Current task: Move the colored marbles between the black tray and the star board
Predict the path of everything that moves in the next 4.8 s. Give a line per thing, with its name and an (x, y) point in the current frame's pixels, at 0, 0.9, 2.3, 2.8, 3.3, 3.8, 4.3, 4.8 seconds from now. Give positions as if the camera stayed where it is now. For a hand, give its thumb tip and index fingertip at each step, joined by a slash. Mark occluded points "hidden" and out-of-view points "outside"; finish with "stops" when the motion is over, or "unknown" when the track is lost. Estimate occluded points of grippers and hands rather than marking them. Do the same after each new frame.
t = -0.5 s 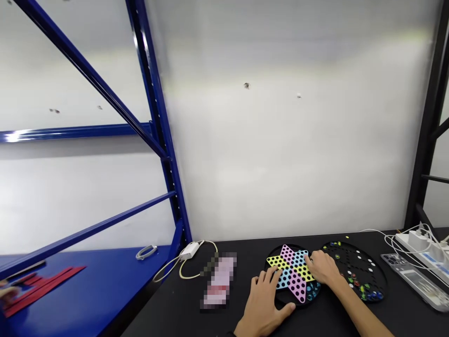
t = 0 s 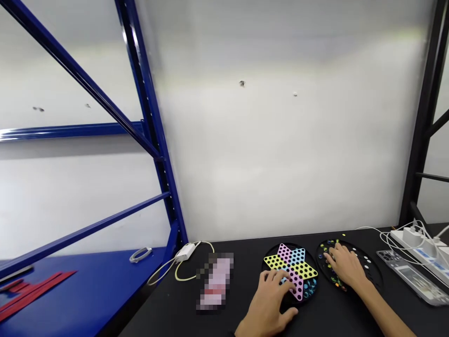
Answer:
multicolored star game board: (290, 270) (284, 273) (292, 285) stops
bunch of light blue marbles: (309, 287) hidden hidden (296, 269) hidden hidden hidden hidden
left hand: (299, 312)/(296, 290) (258, 265)/(260, 263) (266, 283)/(270, 282) (270, 252)/(273, 272) (313, 272)/(317, 259) outside (297, 306)/(294, 318) (325, 261)/(324, 258)
right hand: (325, 252)/(329, 257) (281, 319)/(278, 320) (288, 272)/(292, 279) (293, 250)/(292, 266) (310, 245)/(308, 259) (309, 252)/(322, 269) (327, 245)/(333, 263) (336, 251)/(329, 253)

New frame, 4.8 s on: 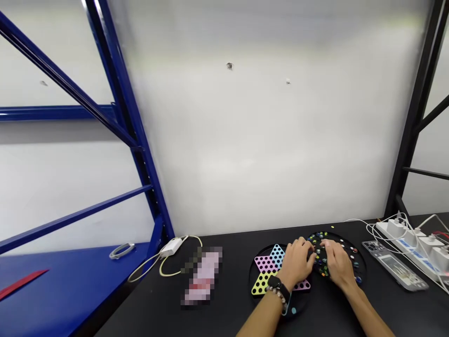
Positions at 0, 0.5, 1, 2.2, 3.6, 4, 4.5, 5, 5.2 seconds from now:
multicolored star game board: (278, 274) (269, 262) (270, 260) stops
bunch of dark blue marbles: (355, 282) (355, 282) (355, 282) (355, 282) hidden hidden hidden (344, 263) (327, 273)
left hand: (314, 254)/(312, 251) (266, 268)/(265, 248) (265, 271)/(265, 251) (259, 257)/(263, 249) (260, 255)/(263, 249) (258, 254)/(261, 247) outside/(368, 323) (326, 267)/(333, 264) (330, 274)/(337, 267)
right hand: (324, 244)/(318, 246) (279, 267)/(277, 255) (280, 265)/(280, 252) (283, 265)/(282, 252) (346, 284)/(342, 281) (346, 286)/(343, 282) (345, 286)/(343, 284) (340, 253)/(339, 257) (326, 259)/(324, 263)

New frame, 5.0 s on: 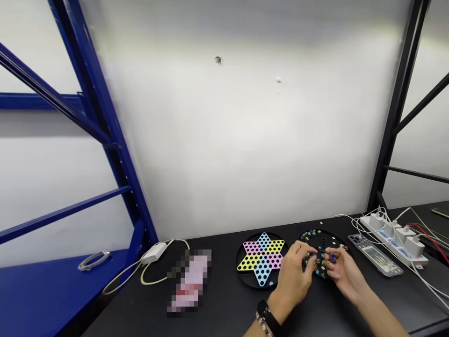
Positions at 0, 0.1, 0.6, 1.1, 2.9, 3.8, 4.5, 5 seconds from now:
bunch of dark blue marbles: (333, 257) (316, 269) (332, 272) hidden hidden hidden hidden (273, 273)
left hand: (316, 263)/(322, 259) (319, 269)/(326, 262) (312, 260)/(314, 261) (301, 244)/(302, 237) (254, 243)/(259, 243) (243, 244)/(247, 249) (242, 247)/(248, 255) (247, 249)/(251, 256)
right hand: (328, 248)/(328, 252) (316, 255)/(314, 259) (332, 253)/(325, 253) (323, 228)/(322, 230) (308, 229)/(309, 230) (275, 243)/(282, 258) (264, 273)/(262, 274) (300, 252)/(294, 248)

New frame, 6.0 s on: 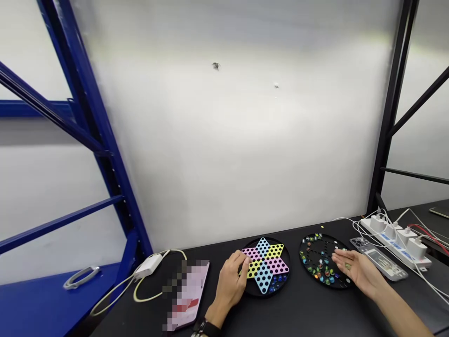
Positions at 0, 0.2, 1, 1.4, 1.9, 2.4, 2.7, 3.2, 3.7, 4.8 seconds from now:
bunch of yellow marbles: hidden (345, 267) (342, 265) (341, 263) (336, 252) (331, 243) (329, 238) (323, 237) (317, 236) (313, 236)

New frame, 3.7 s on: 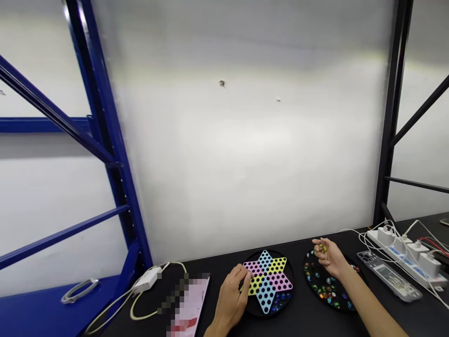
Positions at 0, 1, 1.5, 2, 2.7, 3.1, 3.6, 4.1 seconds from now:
bunch of yellow marbles: (323, 249) (318, 248) (315, 248) (308, 251) (298, 255) (295, 259) (291, 265) (288, 271)
right hand: (318, 238)/(313, 243) (305, 274)/(304, 271) (309, 238)/(306, 247) unknown

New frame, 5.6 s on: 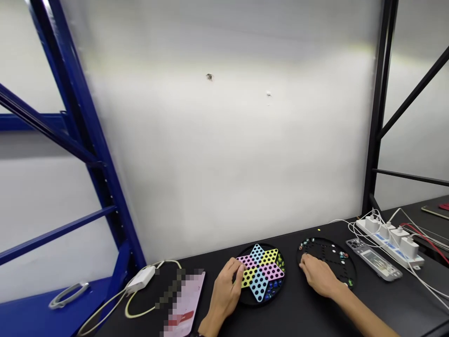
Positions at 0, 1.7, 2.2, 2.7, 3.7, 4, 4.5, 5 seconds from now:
left hand: (244, 263)/(247, 273) (245, 264)/(246, 275) (244, 265)/(246, 274) (243, 265)/(247, 275) (247, 269)/(252, 281) stops
right hand: (304, 260)/(304, 267) (337, 285)/(339, 289) (338, 243)/(346, 255) (334, 236)/(333, 247) (262, 245)/(261, 249) (259, 242)/(261, 246) (261, 237)/(262, 242) (274, 250)/(274, 236)

